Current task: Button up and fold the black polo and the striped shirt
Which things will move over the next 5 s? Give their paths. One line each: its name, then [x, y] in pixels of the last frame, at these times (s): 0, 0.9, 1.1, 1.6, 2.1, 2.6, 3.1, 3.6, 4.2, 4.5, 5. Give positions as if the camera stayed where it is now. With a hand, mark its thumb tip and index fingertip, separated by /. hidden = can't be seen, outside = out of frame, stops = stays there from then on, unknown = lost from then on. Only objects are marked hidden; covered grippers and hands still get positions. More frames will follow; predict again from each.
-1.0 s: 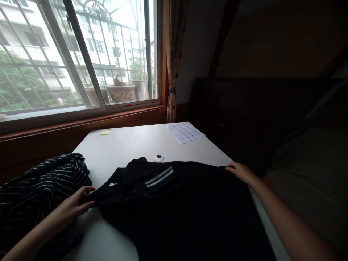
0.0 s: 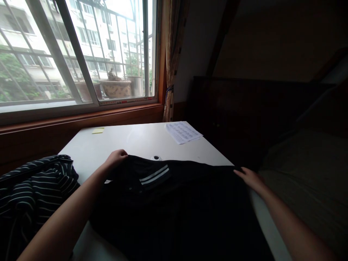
black polo shirt: [184, 205] [176, 196] [177, 200] [178, 205] [181, 214] [182, 213] [180, 212] [178, 213] [177, 209] stops
left hand: [128, 157]/[127, 157] [93, 219]/[108, 216] [86, 228]/[108, 218] [83, 250]/[100, 245] [111, 260]/[119, 257] [122, 176]/[118, 175] [119, 175]/[114, 173] [152, 180]/[154, 170] unknown

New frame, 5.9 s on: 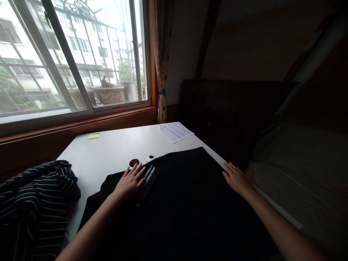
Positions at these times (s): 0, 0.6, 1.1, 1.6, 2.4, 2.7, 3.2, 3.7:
black polo shirt: [173, 205] [173, 206] [172, 202] [169, 196] [168, 192] [170, 197] stops
left hand: [145, 179]/[146, 167] [123, 172]/[121, 173] [122, 172]/[120, 173] [118, 168]/[116, 170] [123, 176]/[127, 169] [130, 217]/[135, 196] [134, 230]/[141, 206] outside/[153, 230]
right hand: [224, 173]/[222, 164] [200, 170]/[199, 163] [198, 152]/[197, 150] [194, 149]/[194, 146] [185, 158]/[185, 153] [202, 186]/[199, 173] [213, 183]/[210, 172] [207, 198]/[203, 182]

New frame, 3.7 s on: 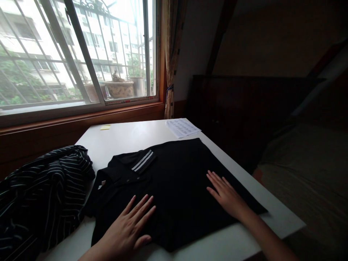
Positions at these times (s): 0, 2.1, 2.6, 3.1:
left hand: [150, 239]/[157, 209] [113, 243]/[126, 233] [102, 239]/[120, 234] [100, 239]/[117, 227]

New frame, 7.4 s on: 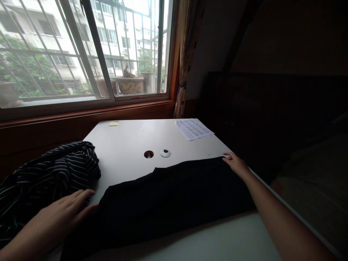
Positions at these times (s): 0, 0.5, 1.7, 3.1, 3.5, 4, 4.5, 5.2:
black polo shirt: [171, 200] [175, 199] [175, 195] [177, 197] [177, 197] [177, 196] [178, 196] [180, 203]
left hand: [93, 209]/[94, 196] [159, 171]/[157, 171] [177, 220]/[182, 198] [164, 170]/[166, 167] [164, 168]/[166, 167] [164, 169]/[166, 167] [169, 177]/[173, 168] [203, 255]/[210, 220]
right hand: [223, 159]/[223, 155] [224, 155]/[224, 151] [246, 181]/[250, 171] [223, 155]/[224, 156] [222, 155]/[220, 152] [226, 158]/[227, 150] [232, 168]/[231, 159] [208, 194]/[204, 178]

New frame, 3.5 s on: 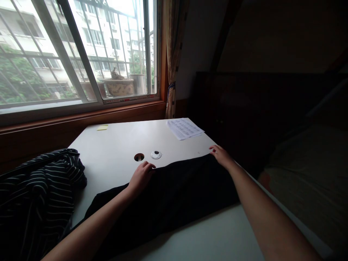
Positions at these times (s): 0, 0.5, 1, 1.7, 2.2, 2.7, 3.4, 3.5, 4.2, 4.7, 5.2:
black polo shirt: [166, 199] [165, 198] [166, 199] [160, 209] stops
left hand: [154, 171]/[156, 169] [154, 171]/[156, 169] [159, 179]/[163, 169] [191, 256]/[198, 219] outside/[169, 235] [157, 229]/[165, 206] [161, 214]/[166, 193] [168, 201]/[170, 183] [158, 187]/[161, 173] [96, 199]/[100, 183] [138, 222]/[142, 199]
right hand: [212, 152]/[209, 150] [215, 155]/[216, 147] [221, 165]/[219, 155] [198, 192]/[193, 177] [227, 204]/[220, 185] [172, 215]/[169, 192] [207, 178]/[206, 165] [192, 178]/[191, 164] [205, 161]/[205, 153] [205, 161]/[206, 153] [157, 186]/[157, 169]

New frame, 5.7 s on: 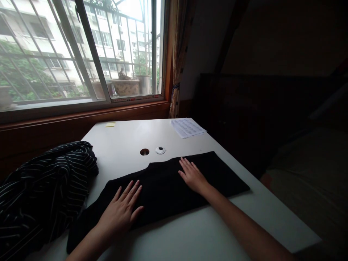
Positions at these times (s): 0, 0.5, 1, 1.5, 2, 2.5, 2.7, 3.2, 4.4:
right hand: [179, 172]/[179, 162] [168, 190]/[166, 189] [171, 182]/[171, 183] [173, 219]/[168, 214] [189, 183]/[184, 179] [181, 208]/[171, 208] [178, 203]/[169, 195] [180, 205]/[171, 199] [199, 188]/[193, 178]

